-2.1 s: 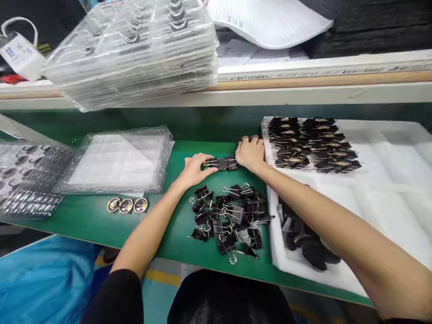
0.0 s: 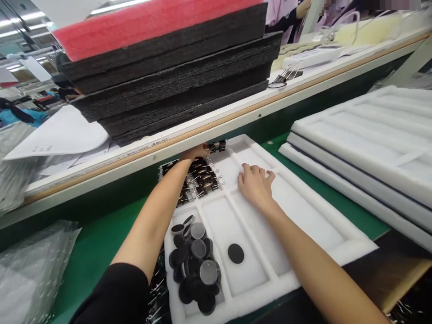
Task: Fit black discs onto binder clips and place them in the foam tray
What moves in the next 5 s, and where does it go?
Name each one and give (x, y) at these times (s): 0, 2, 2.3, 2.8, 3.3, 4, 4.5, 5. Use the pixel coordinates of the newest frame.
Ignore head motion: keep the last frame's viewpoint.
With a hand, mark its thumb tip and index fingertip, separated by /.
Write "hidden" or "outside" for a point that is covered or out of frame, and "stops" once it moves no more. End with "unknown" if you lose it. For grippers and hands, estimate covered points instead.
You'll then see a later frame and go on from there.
gold oval frame: hidden (89, 285) (122, 243) (119, 244) (119, 244) (119, 244) (127, 240) (129, 240)
black binder clip: hidden hidden hidden (145, 262) (136, 261) (156, 224) (162, 222) (161, 222)
left hand: (211, 153)/(209, 149) (79, 300)/(88, 295) (121, 250)/(120, 241) (121, 249)/(122, 236) (120, 247)/(120, 245) (122, 248)/(121, 244) (132, 245)/(127, 235) (136, 244)/(130, 235)
right hand: (243, 174)/(243, 169) (112, 247)/(123, 234) (117, 239)/(123, 234) (118, 240)/(129, 233) (98, 280)/(117, 260) (128, 206)/(139, 203) (141, 205)/(150, 203) (142, 204)/(150, 203)

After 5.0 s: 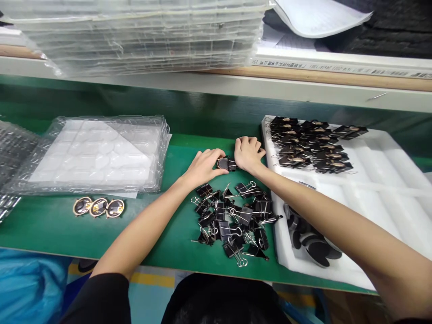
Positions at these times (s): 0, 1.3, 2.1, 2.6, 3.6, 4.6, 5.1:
gold oval frame: (222, 164) (221, 168) (226, 167) (228, 168) (353, 156) (354, 142) (355, 137)
black oval disc: (222, 163) (221, 167) (226, 167) (228, 167) (354, 153) (355, 140) (355, 135)
black binder clip: (230, 165) (213, 163) (217, 165) (221, 165) (337, 155) (344, 143) (347, 137)
black binder clip: hidden (235, 166) (235, 168) (236, 168) (378, 154) (367, 142) (363, 138)
left hand: (227, 171)/(224, 160) (213, 170)/(216, 156) (219, 169)/(221, 160) (223, 171)/(224, 160) unknown
right hand: (239, 139)/(238, 142) (237, 132)/(235, 130) (241, 137)/(237, 140) (241, 137)/(238, 140) (395, 151)/(376, 144) unknown

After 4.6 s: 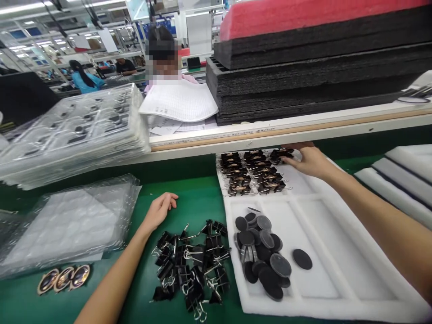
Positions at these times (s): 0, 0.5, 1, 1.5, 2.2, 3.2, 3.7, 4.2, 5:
gold oval frame: (80, 276) (79, 281) (79, 286) (174, 218) (186, 206) (185, 206) (181, 205) (179, 209) (185, 213)
black oval disc: hidden hidden hidden (215, 208) (186, 204) (185, 204) (182, 204) (180, 207) (185, 212)
left hand: (172, 193)/(178, 198) (100, 255)/(100, 250) (90, 282)/(86, 266) (177, 225)/(181, 206) (192, 212)/(190, 194) (189, 209)/(189, 191) (184, 209)/(186, 192) (183, 213)/(183, 195) (189, 218)/(188, 197)

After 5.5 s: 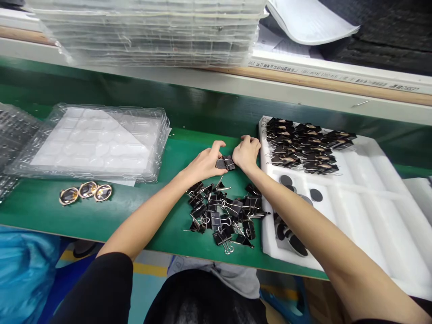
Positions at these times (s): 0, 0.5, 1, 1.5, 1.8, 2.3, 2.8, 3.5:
gold oval frame: (221, 165) (217, 162) (216, 158) (218, 155) (217, 156) (218, 159) (222, 161) (220, 156)
black oval disc: (221, 164) (217, 161) (216, 157) (218, 154) (217, 155) (218, 159) (222, 160) (221, 154)
black binder clip: (229, 163) (227, 160) (216, 151) (212, 152) (212, 155) (212, 156) (216, 157) (214, 154)
black binder clip: hidden hidden (244, 179) (232, 168) (226, 162) (227, 163) (228, 163) (228, 157)
left hand: (224, 172)/(226, 148) (224, 172)/(223, 147) (216, 167)/(222, 153) (214, 157)/(214, 146) (210, 153)/(211, 151) (208, 153)/(211, 152) (212, 153)/(215, 153) (212, 149)/(212, 151)
right hand: (242, 145)/(241, 139) (249, 132)/(244, 131) (249, 183)/(249, 185) unknown

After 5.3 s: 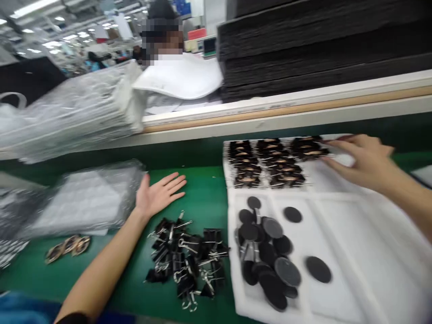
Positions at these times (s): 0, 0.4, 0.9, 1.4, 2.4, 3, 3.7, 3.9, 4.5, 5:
gold oval frame: (81, 246) (81, 246) (80, 253) (94, 266) (188, 196) (189, 194) (188, 195) (188, 193) (192, 193) (192, 192)
black oval disc: hidden hidden hidden (249, 231) (181, 198) (182, 195) (181, 197) (181, 194) (185, 194) (186, 193)
black binder clip: hidden hidden hidden hidden hidden (202, 210) (203, 194) stops
left hand: (149, 173)/(177, 176) (148, 181)/(174, 179) (83, 258)/(77, 253) (84, 278)/(79, 252) (184, 201)/(188, 188) (185, 195)/(189, 189) (182, 203)/(188, 184) (182, 202)/(187, 182) (188, 201)/(191, 180) (188, 202)/(192, 181)

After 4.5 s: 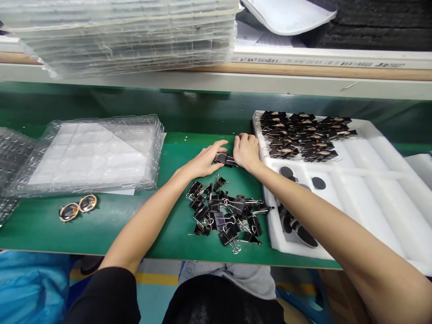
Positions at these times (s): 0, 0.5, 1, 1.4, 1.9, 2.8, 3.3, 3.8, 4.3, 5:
gold oval frame: (220, 158) (221, 157) (216, 162) (209, 160) (215, 161) (225, 164) stops
black oval disc: (220, 157) (221, 156) (216, 161) (209, 159) (215, 160) (225, 163) stops
black binder clip: (229, 160) (228, 159) (221, 156) (208, 152) (207, 157) (216, 164) (216, 161) hidden hidden (216, 160)
black binder clip: hidden hidden (228, 182) (232, 162) (230, 163) (232, 162) (232, 162) (231, 162) (230, 164) (233, 161)
left hand: (222, 164)/(229, 144) (223, 165)/(230, 144) (217, 169)/(226, 155) (210, 165)/(214, 149) (210, 164)/(214, 155) (220, 168)/(219, 161) (223, 166)/(222, 156) (221, 159)/(224, 162) (226, 161)/(222, 155) (220, 165)/(220, 158)
right hand: (237, 137)/(238, 137) (237, 133)/(237, 135) (224, 190)/(219, 189) (236, 159)/(239, 167) (227, 133)/(228, 131) (234, 135)/(235, 134) (236, 135)/(236, 134) (237, 135)/(235, 136) (237, 134)/(236, 137) (241, 126)/(232, 131)

